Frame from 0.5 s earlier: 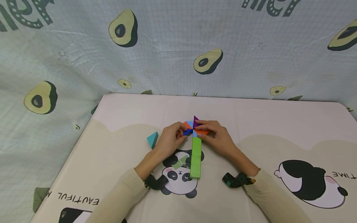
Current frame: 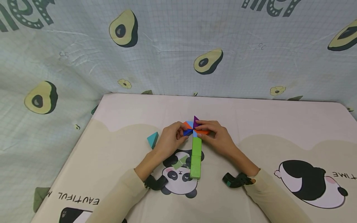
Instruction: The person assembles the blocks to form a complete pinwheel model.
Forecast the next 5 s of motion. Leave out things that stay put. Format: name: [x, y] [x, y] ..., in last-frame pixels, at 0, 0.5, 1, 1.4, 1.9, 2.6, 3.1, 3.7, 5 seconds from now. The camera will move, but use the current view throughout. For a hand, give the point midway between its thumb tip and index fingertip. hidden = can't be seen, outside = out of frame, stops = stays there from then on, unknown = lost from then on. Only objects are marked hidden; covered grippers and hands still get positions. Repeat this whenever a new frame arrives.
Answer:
teal triangular block: [153, 140] [153, 140] [153, 139] [153, 139] [153, 140] [158, 139] [175, 142] [185, 144] [187, 139]
left hand: [185, 134] [168, 132] [149, 138] [149, 141] [150, 143] [154, 142] [172, 145] [182, 147] [183, 142]

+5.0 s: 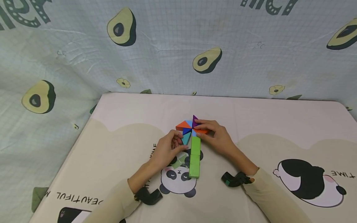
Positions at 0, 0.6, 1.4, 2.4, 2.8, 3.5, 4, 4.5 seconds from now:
left hand: [182, 142] [180, 138] [182, 137] [175, 124] [180, 117] [182, 119] stops

